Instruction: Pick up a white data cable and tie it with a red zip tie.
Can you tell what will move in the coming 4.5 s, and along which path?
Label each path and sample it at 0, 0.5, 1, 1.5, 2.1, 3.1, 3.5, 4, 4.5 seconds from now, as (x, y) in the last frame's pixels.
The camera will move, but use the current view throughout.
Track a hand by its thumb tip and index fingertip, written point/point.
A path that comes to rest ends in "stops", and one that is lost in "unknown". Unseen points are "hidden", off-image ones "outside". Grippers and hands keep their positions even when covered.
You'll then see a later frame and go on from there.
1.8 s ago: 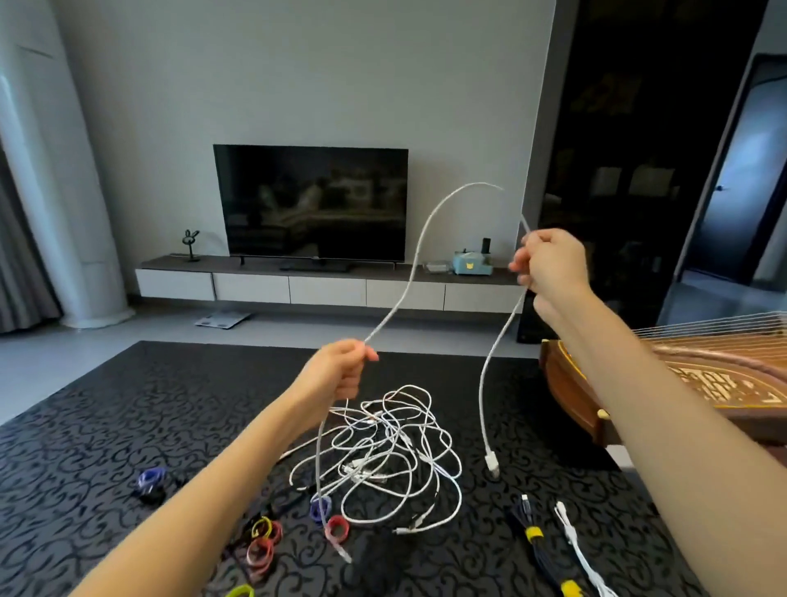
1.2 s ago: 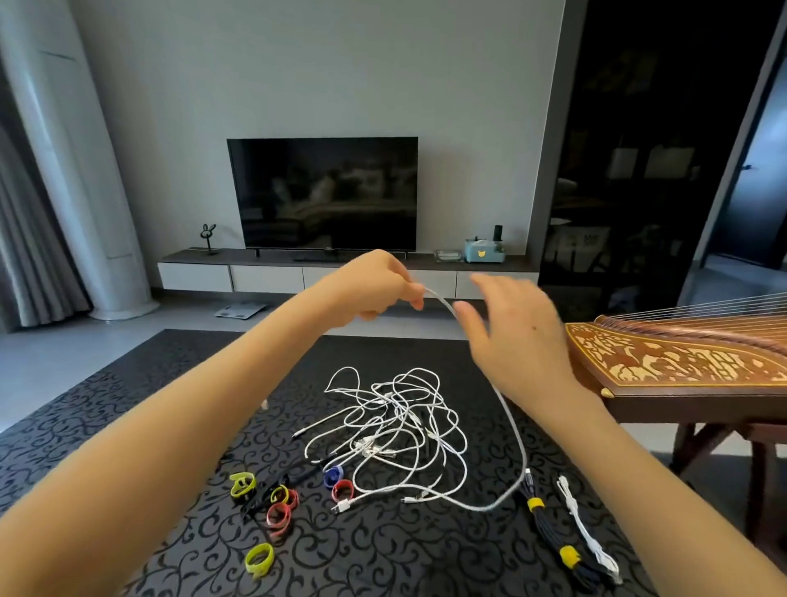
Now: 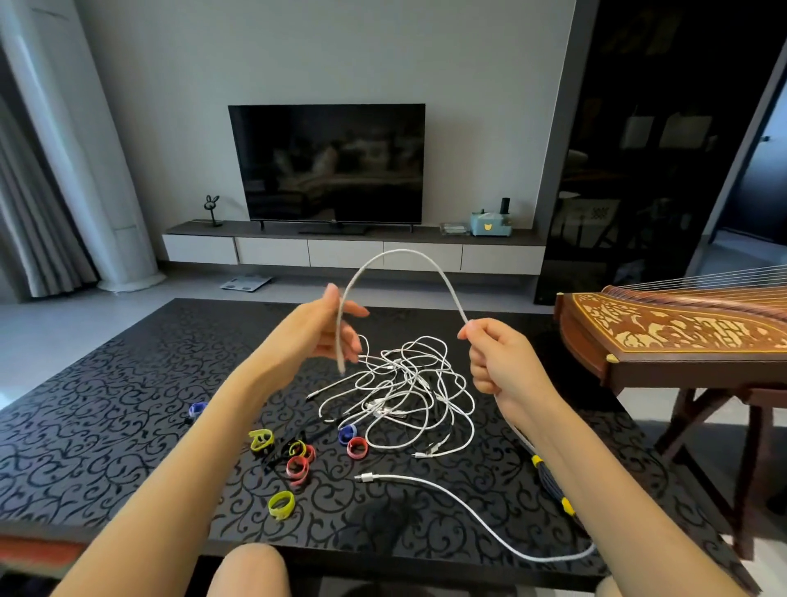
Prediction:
white data cable: (473, 332) (404, 344) (387, 406) (403, 369) (406, 373) (375, 330) (415, 385) (407, 424) (417, 460)
left hand: (339, 285)/(369, 319) (402, 339)/(431, 348) (329, 290)/(336, 302) (429, 369)/(413, 372) (435, 373)/(422, 407) (401, 327)/(380, 356) (441, 402)/(402, 422) (439, 441)/(391, 452) (400, 465)/(399, 429)
right hand: (466, 327)/(457, 340) (402, 356)/(397, 384) (423, 427)/(427, 447) (426, 319)/(423, 334) (413, 306)/(436, 321) (443, 409)/(440, 418) (439, 354)/(460, 344) (427, 445)/(424, 383) (426, 445)/(425, 438)

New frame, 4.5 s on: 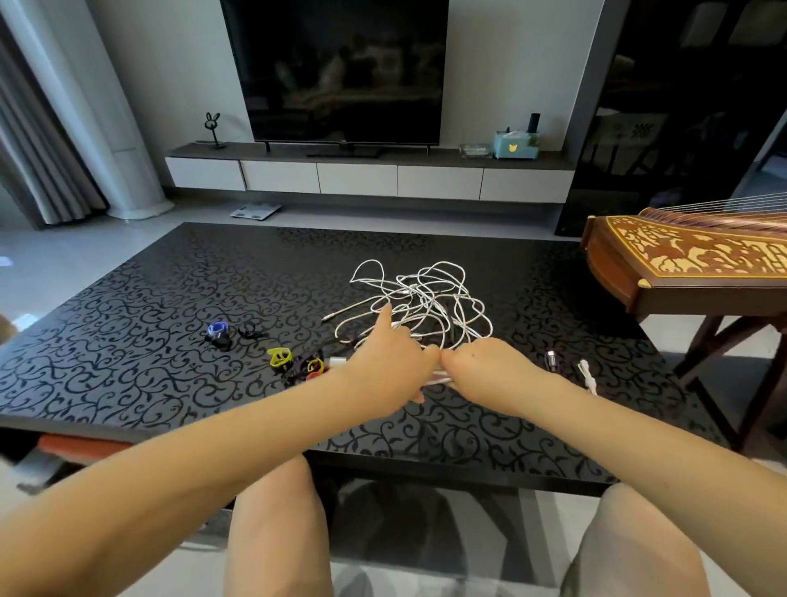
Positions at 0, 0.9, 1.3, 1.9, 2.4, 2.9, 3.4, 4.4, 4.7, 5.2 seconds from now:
white data cable: (437, 375) (271, 363) (290, 369) (412, 358) (405, 356) (443, 343) (457, 357) (486, 408) (486, 407) (485, 420)
red cable tie: hidden (372, 365) (364, 370) (440, 368) (484, 318) (420, 336) (441, 355) (475, 393) (479, 386) (479, 402)
left hand: (420, 379)/(419, 346) (256, 310)/(284, 337) (320, 344)/(302, 357) (425, 365)/(409, 379) (432, 356)/(432, 361) (432, 328)/(432, 372) (449, 327)/(443, 367) (484, 376)/(469, 410) (486, 374)/(470, 408) (487, 387)/(471, 417)
right hand: (447, 361)/(445, 356) (371, 374)/(376, 361) (362, 374)/(358, 373) (439, 349)/(434, 360) (483, 333)/(467, 318) (431, 360)/(438, 314) (463, 368)/(468, 377) (489, 360)/(487, 376) (484, 368)/(480, 373) (483, 376)/(483, 387)

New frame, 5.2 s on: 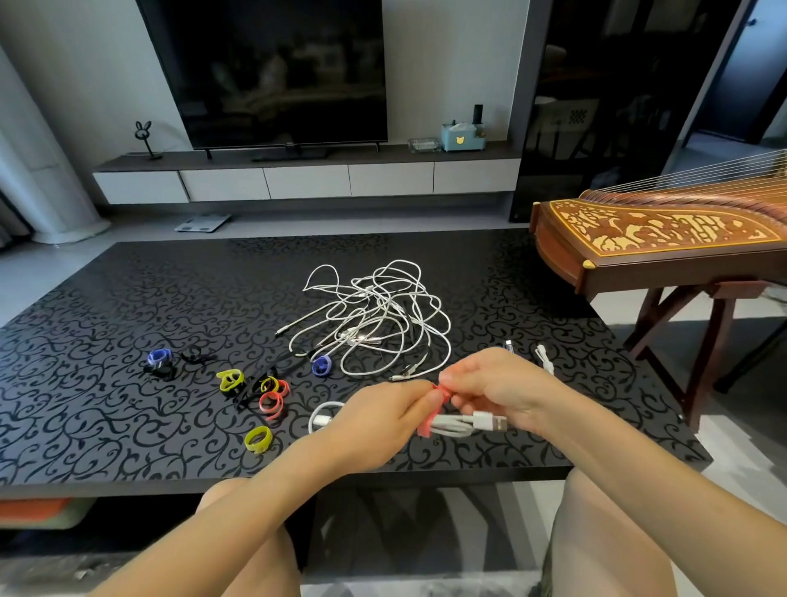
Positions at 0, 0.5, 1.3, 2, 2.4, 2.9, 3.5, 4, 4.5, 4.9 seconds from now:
white data cable: (440, 425) (472, 414) (412, 393) (422, 372) (425, 370) (446, 372) (424, 400) (427, 383) (415, 346) (415, 336)
red cable tie: (434, 406) (451, 385) (456, 370) (449, 366) (452, 366) (435, 376) (435, 374) (439, 353) (430, 340) (435, 343)
left hand: (440, 390)/(426, 423) (458, 411)/(441, 444) (408, 408)/(443, 391) (432, 341)/(437, 374) (434, 344)/(437, 373) (426, 363)/(421, 393) (431, 361)/(435, 363) (427, 343)/(433, 353) (421, 349)/(434, 338) (421, 332)/(433, 331)
right hand: (437, 378)/(436, 390) (429, 315)/(433, 326) (455, 335)/(450, 341) (455, 377)/(437, 370) (482, 344)/(453, 354) (438, 377)/(426, 383) (439, 365)/(433, 375) (453, 344)/(455, 357) (443, 340)/(438, 360) (436, 359)/(428, 388)

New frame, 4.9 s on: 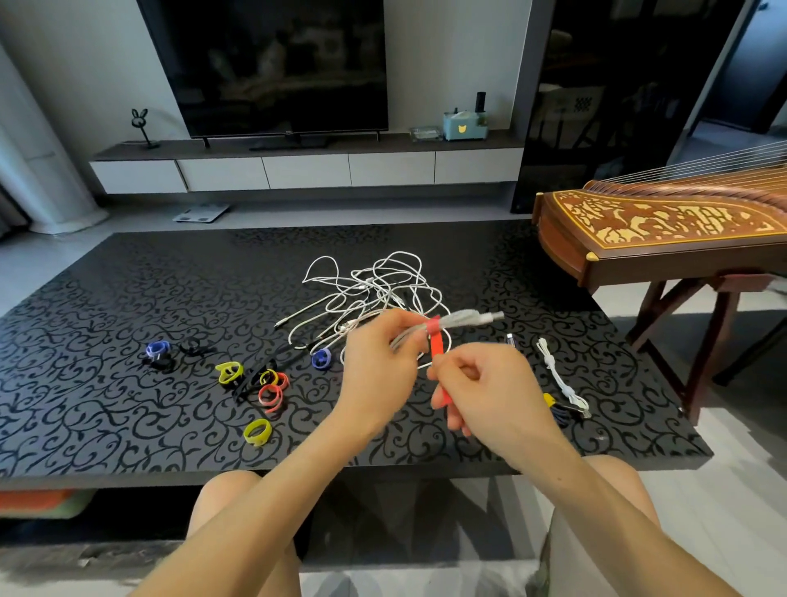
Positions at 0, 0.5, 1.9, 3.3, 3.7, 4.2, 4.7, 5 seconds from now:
white data cable: (416, 331) (428, 349) (470, 324) (422, 336) (422, 342) (284, 389) (212, 396) (230, 387)
red cable tie: (435, 338) (451, 323) (463, 352) (439, 323) (422, 334) (285, 411) hidden hidden
red cable tie: (271, 396) (271, 396) (271, 396) (271, 396) (271, 396) (271, 398) (271, 400) (277, 381)
left hand: (421, 327)/(434, 325) (454, 342)/(443, 352) (431, 348)/(430, 356) (432, 329)/(432, 344) (370, 349)/(370, 360) (273, 361)/(284, 374) (239, 386)/(214, 395) (251, 376)/(243, 378)
right hand: (437, 355)/(429, 384) (471, 294)/(452, 318) (450, 324)/(443, 361) (436, 330)/(416, 345) (416, 334)/(412, 351) (331, 405)/(301, 397) (297, 423)/(286, 415) (287, 380)/(289, 386)

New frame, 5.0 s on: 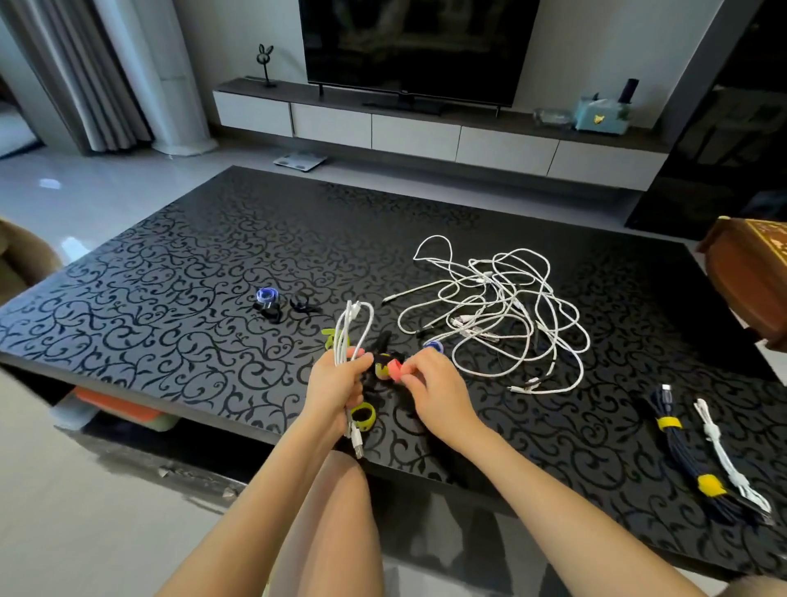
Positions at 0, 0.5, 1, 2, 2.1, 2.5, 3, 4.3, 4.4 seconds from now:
white data cable: (348, 363) (388, 343) (407, 327) (571, 362) (578, 363) (590, 374) (576, 395) (667, 391) (679, 403)
red cable tie: hidden hidden hidden hidden hidden (582, 416) (554, 437) hidden hidden
red cable tie: (395, 369) (410, 365) (460, 356) (728, 362) (775, 366) (783, 399) (657, 373) (654, 396) (677, 410)
left hand: (370, 357)/(364, 359) (398, 354)/(395, 365) (439, 329)/(434, 336) (611, 366)/(605, 363) (618, 363)/(607, 362) (584, 321)/(629, 375) (597, 402)/(635, 389) (638, 341)/(639, 358) (647, 344)/(649, 369)
right hand: (405, 371)/(405, 378) (421, 360)/(411, 364) (466, 360)/(458, 362) (751, 348)/(732, 358) outside outside/(734, 336) (641, 388)/(641, 375) (643, 443)/(657, 436) (674, 469)/(704, 460)

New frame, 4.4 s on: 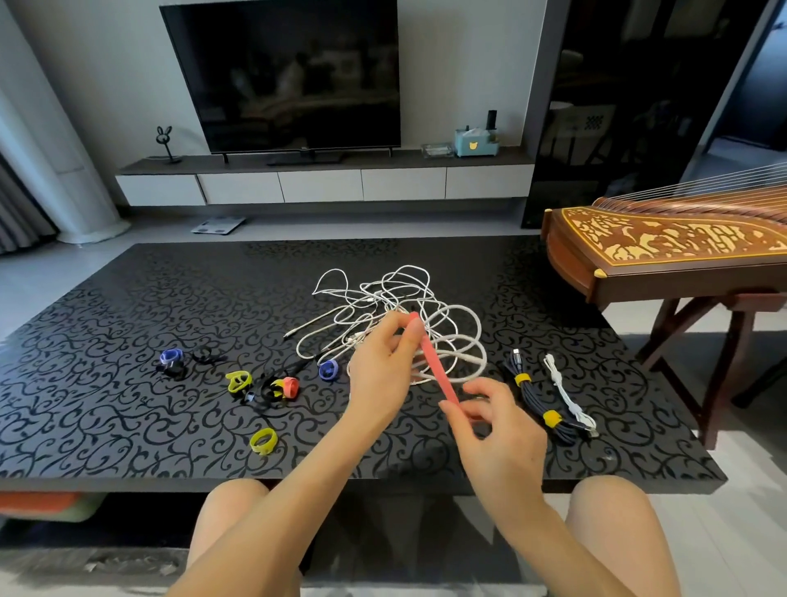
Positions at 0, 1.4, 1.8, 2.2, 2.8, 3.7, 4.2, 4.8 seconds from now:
white data cable: (449, 353) (462, 424) (463, 425) (478, 435) (465, 412) (480, 398) (447, 403) (471, 382)
red cable tie: (432, 357) (451, 405) (450, 411) (470, 386) (457, 370) (476, 366) (468, 391) (459, 411)
left hand: (419, 316)/(426, 334) (459, 377)/(447, 410) (462, 378)/(452, 408) (457, 411)/(429, 432) (453, 387)/(453, 397) (437, 392)/(474, 376) (464, 390)/(457, 393) (446, 383)/(440, 393)
right hand: (441, 399)/(459, 387) (465, 369)/(458, 380) (459, 375)/(457, 373) (486, 325)/(492, 325) (466, 340)/(461, 320) (495, 338)/(497, 321) (485, 389)/(472, 383) (445, 426)/(443, 420)

